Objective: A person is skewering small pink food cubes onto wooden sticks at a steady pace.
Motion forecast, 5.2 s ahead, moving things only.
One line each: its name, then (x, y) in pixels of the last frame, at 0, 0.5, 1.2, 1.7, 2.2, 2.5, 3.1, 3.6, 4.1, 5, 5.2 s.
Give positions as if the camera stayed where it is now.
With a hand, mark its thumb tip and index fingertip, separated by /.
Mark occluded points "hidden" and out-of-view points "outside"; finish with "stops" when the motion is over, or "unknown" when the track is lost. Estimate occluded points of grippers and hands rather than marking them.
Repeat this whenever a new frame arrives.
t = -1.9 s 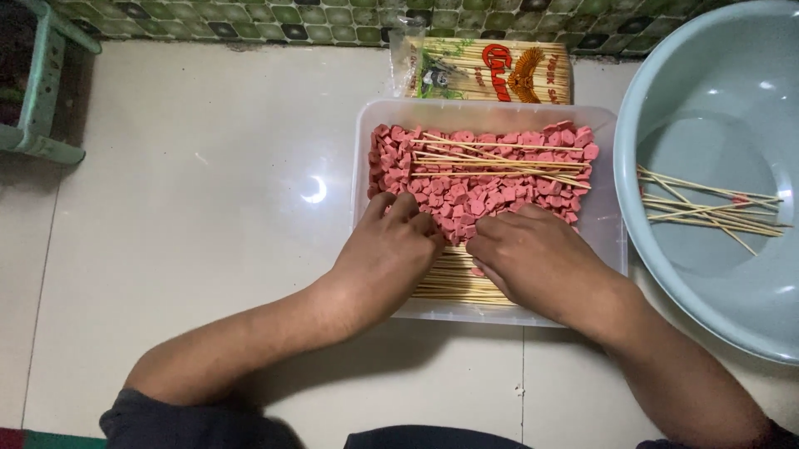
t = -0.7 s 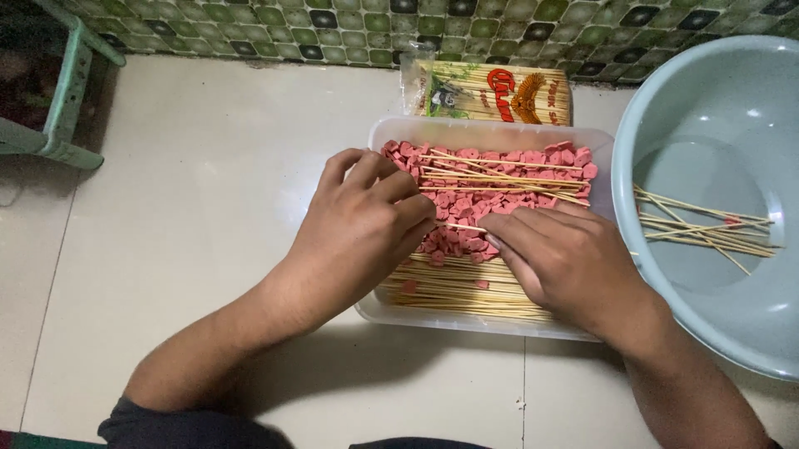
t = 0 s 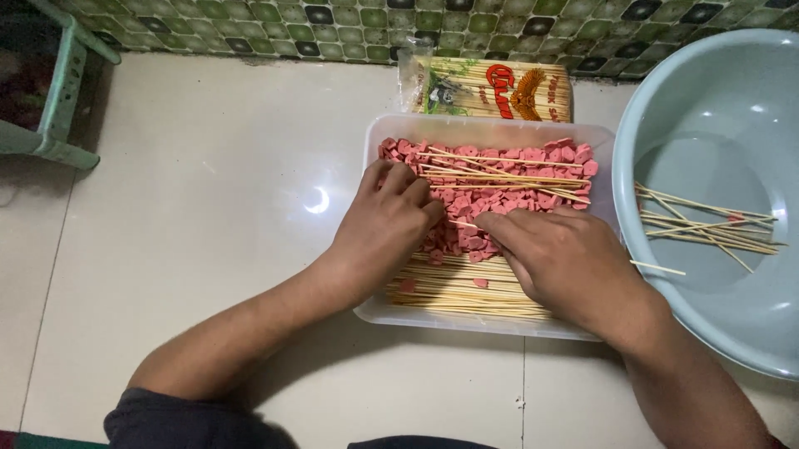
wooden skewer: (567, 247) (566, 248) (568, 248) (567, 248) (545, 236) (530, 212) (515, 177) hidden hidden hidden hidden
left hand: (423, 225)/(424, 210) (436, 223)/(431, 209) (444, 221)/(439, 212) (441, 223)/(440, 214) (434, 229)/(435, 220) (410, 204)/(412, 197) (412, 169)/(407, 161) (413, 170)/(404, 159) (424, 193)/(415, 183) (421, 261)/(428, 248) (416, 257)/(434, 251)
right hand: (513, 249)/(486, 216) (512, 246)/(489, 211) (515, 244)/(489, 207) (513, 247)/(488, 210) (506, 241)/(485, 212) (521, 222)/(501, 199) (520, 212)/(505, 175) (505, 225)/(497, 174) (508, 229)/(494, 186) (485, 270)/(486, 259) (483, 274)/(483, 271)

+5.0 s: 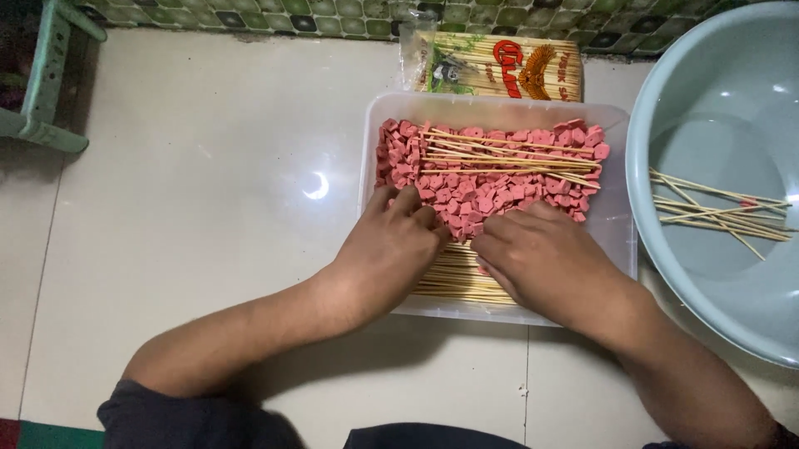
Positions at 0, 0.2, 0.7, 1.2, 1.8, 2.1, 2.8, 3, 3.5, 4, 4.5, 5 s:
left hand: (419, 249)/(426, 235) (414, 244)/(432, 238) (417, 241)/(427, 232) (405, 252)/(419, 208) (406, 245)/(422, 235) (408, 260)/(416, 233) (426, 236)/(425, 221) (423, 237)/(425, 223) (422, 237)/(424, 224) (442, 212)/(438, 200) (452, 204)/(453, 190) (462, 212)/(458, 197)
right hand: (485, 258)/(486, 246) (483, 262)/(483, 259) (488, 261)/(483, 256) (488, 257)/(490, 256) (493, 257)/(496, 256) (498, 249)/(508, 247) (513, 249)/(494, 222) (514, 247)/(495, 221) (517, 246)/(497, 218) (519, 242)/(495, 208) (522, 236)/(501, 208) (522, 233)/(501, 202)

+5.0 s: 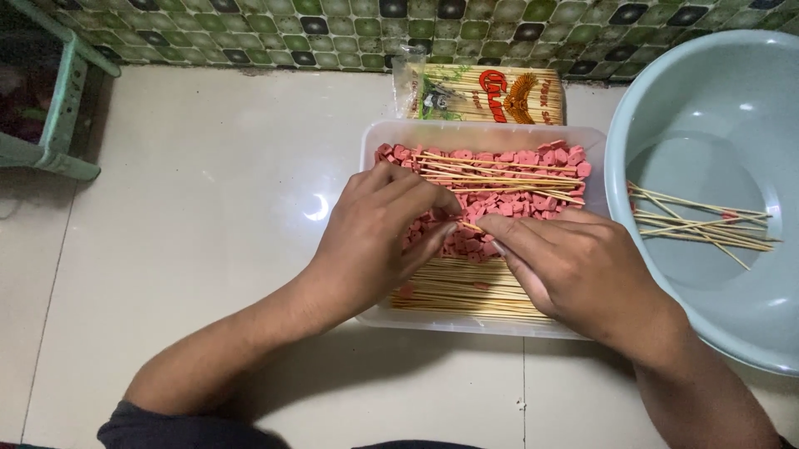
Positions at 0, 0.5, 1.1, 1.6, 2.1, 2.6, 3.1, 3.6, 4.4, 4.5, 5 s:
wooden skewer: (571, 263) (570, 262) (560, 252) (523, 207) (502, 194) hidden hidden hidden hidden hidden hidden
left hand: (453, 228)/(449, 213) (443, 226)/(445, 214) (441, 231)/(439, 221) (408, 199)/(409, 188) (399, 193)/(399, 184) (401, 182)/(394, 176) (402, 188)/(396, 177) (427, 228)/(415, 217) (427, 274)/(431, 256) (421, 275)/(434, 260) (409, 270)/(430, 259)
right hand: (512, 247)/(491, 218) (512, 250)/(492, 220) (506, 256)/(476, 221) (517, 210)/(509, 199) (523, 208)/(508, 184) (510, 227)/(491, 179) (507, 224)/(495, 183) (503, 247)/(482, 207) (481, 284)/(482, 271) (482, 282)/(483, 279) (482, 281)/(479, 278)

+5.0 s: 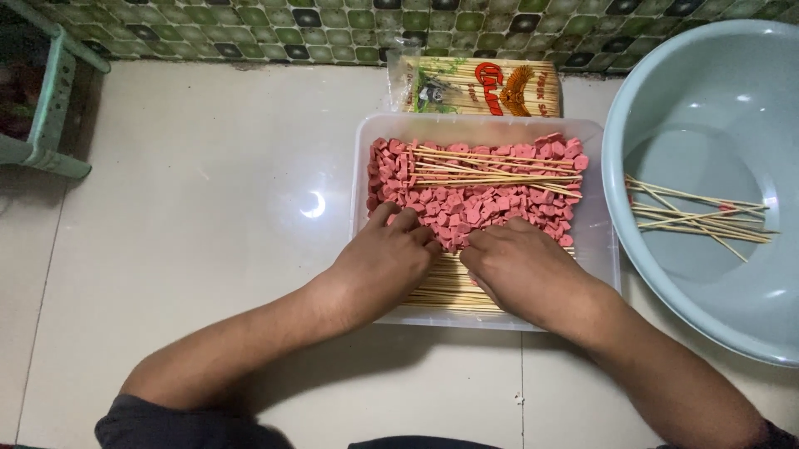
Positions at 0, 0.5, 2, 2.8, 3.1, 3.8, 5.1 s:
wooden skewer: hidden hidden (561, 255) (562, 248) (558, 249) (566, 244) (504, 186)
left hand: (407, 260)/(427, 249) (409, 255)/(424, 244) (413, 248)/(412, 237) (422, 208)/(416, 200) (432, 208)/(423, 201) (422, 226)/(423, 214) (399, 180)/(401, 172)
right hand: (479, 270)/(477, 267) (470, 272)/(478, 265) (499, 260)/(491, 247) (519, 245)/(487, 205) (520, 250)/(484, 203) (518, 246)/(488, 211) (525, 203)/(511, 185)

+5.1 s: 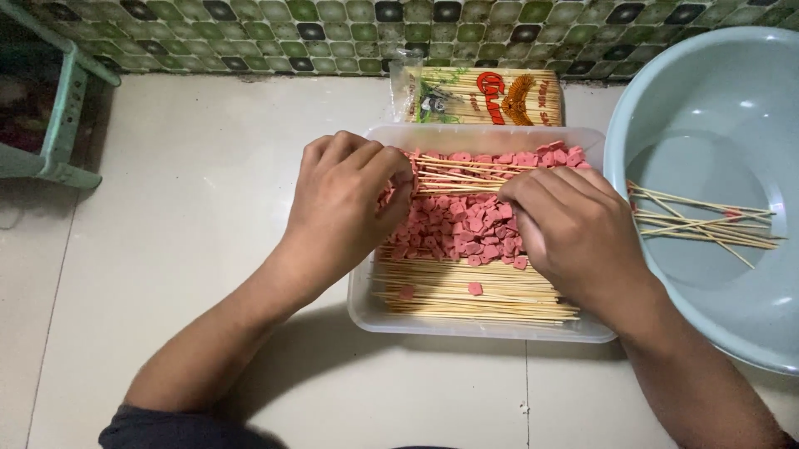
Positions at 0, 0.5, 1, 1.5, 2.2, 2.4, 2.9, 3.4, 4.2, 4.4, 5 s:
left hand: (400, 186)/(402, 179) (398, 175)/(392, 169) (400, 179)/(394, 166) (409, 176)/(402, 167) (436, 261)/(443, 247) (432, 271)/(436, 258) (431, 281)/(432, 270) (431, 279)/(432, 271) (428, 277)/(429, 268) (428, 275)/(429, 265) (431, 266)/(430, 250)
right hand: (523, 209)/(509, 192) (495, 227)/(485, 180) (494, 233)/(484, 187) (491, 235)/(484, 187) (477, 270)/(478, 261) (472, 278)/(470, 269) (465, 282)/(472, 276) (481, 296)/(471, 284) (472, 281)/(475, 275) (479, 280)/(472, 274) (471, 264)/(468, 254)

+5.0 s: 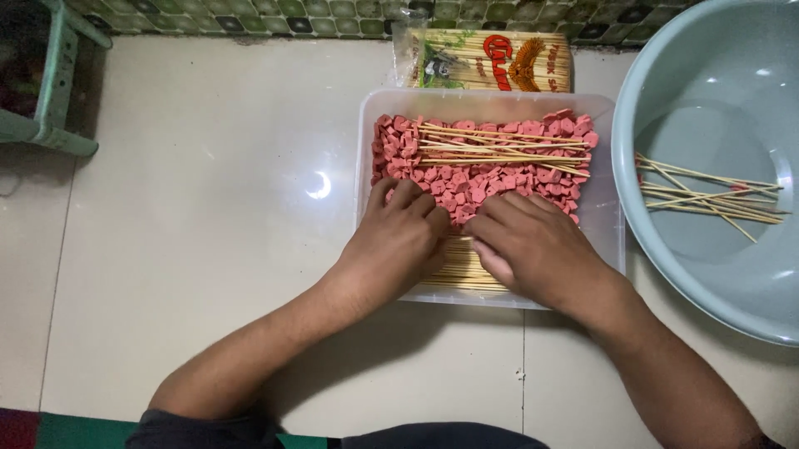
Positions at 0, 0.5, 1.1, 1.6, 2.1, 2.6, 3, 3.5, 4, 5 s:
wooden skewer: (497, 238) (521, 222) (555, 235) (564, 240) (571, 233) (569, 236) (567, 235) (552, 225) (507, 159) hidden
left hand: (436, 243)/(434, 226) (439, 220)/(437, 212) (419, 222)/(439, 212) (423, 221)/(435, 212) (439, 204)/(437, 194) (449, 217)/(438, 207) (452, 228)/(441, 211) (431, 215)/(432, 208) (397, 162)/(405, 148) (406, 159)/(407, 148)
right hand: (478, 242)/(475, 231) (487, 224)/(480, 211) (499, 231)/(493, 225) (507, 237)/(499, 233) (527, 224)/(513, 204) (520, 230)/(506, 207) (519, 230)/(501, 210) (512, 225)/(495, 205) (514, 163)/(502, 163) (495, 186)/(480, 156)

